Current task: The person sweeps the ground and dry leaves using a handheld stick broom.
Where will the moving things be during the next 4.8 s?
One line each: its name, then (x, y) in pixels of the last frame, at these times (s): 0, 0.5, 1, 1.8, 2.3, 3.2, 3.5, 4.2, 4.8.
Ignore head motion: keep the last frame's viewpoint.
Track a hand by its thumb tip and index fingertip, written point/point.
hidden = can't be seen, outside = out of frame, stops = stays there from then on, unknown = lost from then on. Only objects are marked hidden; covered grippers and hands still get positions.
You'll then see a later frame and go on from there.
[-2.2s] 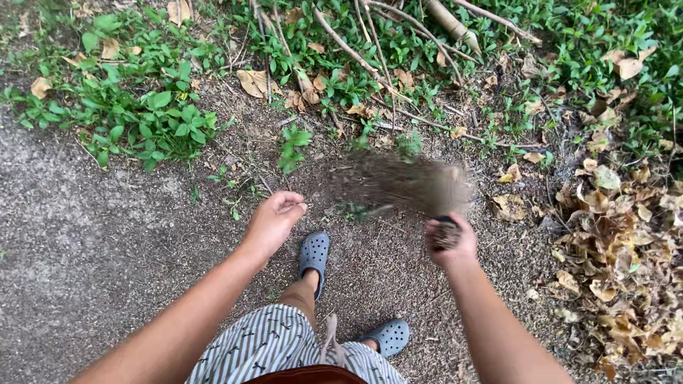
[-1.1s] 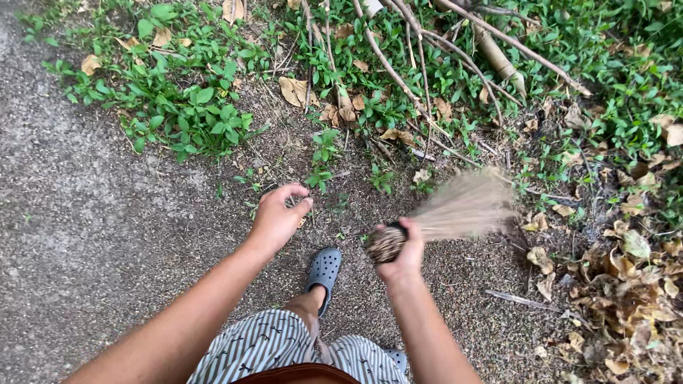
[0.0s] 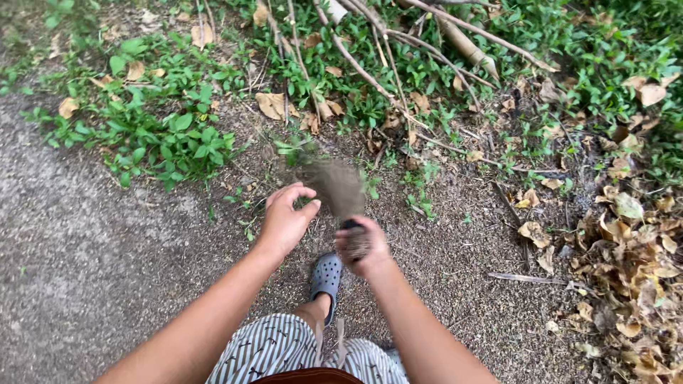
stick broom with black band: (346, 206) (446, 219) (445, 161) (495, 195) (475, 212) (510, 137) (575, 151) (554, 95) (554, 112)
left hand: (317, 204)/(312, 196) (331, 216)/(327, 208) (322, 208)/(316, 200) (383, 192)/(376, 187) (421, 180)/(413, 173) (493, 132)/(486, 125) (495, 84)/(487, 81) (502, 52)/(497, 51) (528, 49)/(522, 47)
right hand: (358, 216)/(352, 223) (414, 239)/(406, 241) (440, 163)/(434, 168) (500, 222)/(493, 231) (485, 231)/(464, 239) (540, 153)/(523, 157) (571, 158)/(556, 158) (554, 102)/(543, 104) (567, 123)/(553, 125)

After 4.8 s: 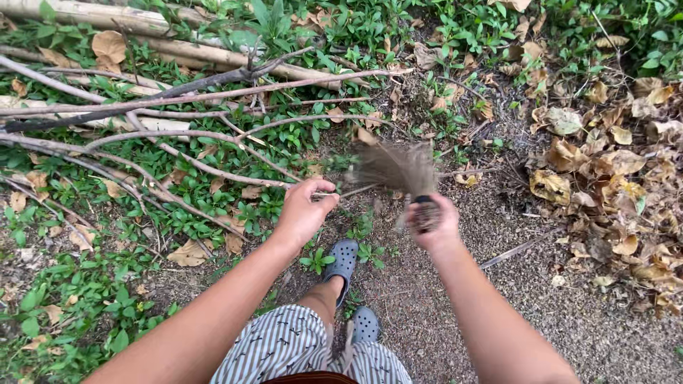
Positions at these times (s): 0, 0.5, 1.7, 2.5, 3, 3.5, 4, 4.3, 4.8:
stick broom with black band: (416, 185) (429, 192) (590, 197) (611, 108) (597, 131) (540, 191) outside outside outside
pile of dry brown leaves: (608, 192) (608, 192) (676, 202) outside outside outside outside outside outside
left hand: (335, 199)/(331, 191) (351, 205)/(348, 197) (369, 191)/(366, 183) (420, 171)/(411, 164) (523, 144)/(514, 133) (559, 138)/(549, 128) (601, 158)/(590, 151) (625, 156)/(616, 146) (676, 168)/(664, 158)
right hand: (434, 193)/(424, 197) (429, 216)/(416, 219) (570, 212)/(561, 216) (542, 156)/(533, 159) (622, 135)/(599, 141) (563, 205)/(537, 220) outside outside outside

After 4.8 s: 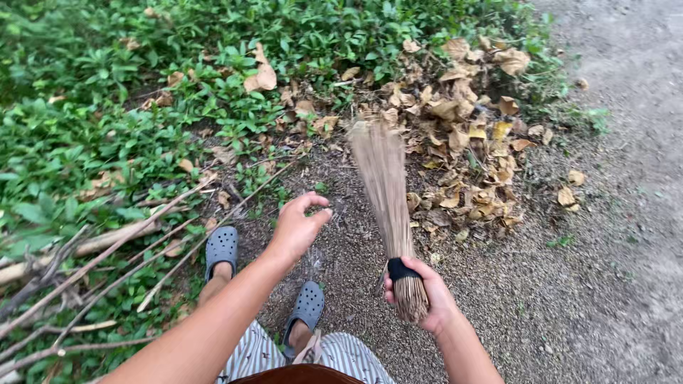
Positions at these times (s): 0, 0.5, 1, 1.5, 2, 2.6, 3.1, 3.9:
stick broom with black band: (392, 219) (339, 218) (243, 136) (298, 94) (249, 101) (326, 100) (368, 198) outside
left hand: (327, 215)/(324, 207) (277, 203)/(275, 197) (224, 145)/(221, 140) (191, 102)/(192, 99) (211, 89)/(213, 86) (274, 82)/(279, 84) (374, 199)/(373, 206) (407, 213)/(404, 218)
right hand: (402, 257)/(391, 267) (352, 224)/(351, 234) (246, 159)/(239, 175) (288, 104)/(290, 117) (263, 109)/(261, 115) (320, 140)/(317, 157) (349, 279)/(353, 279) outside

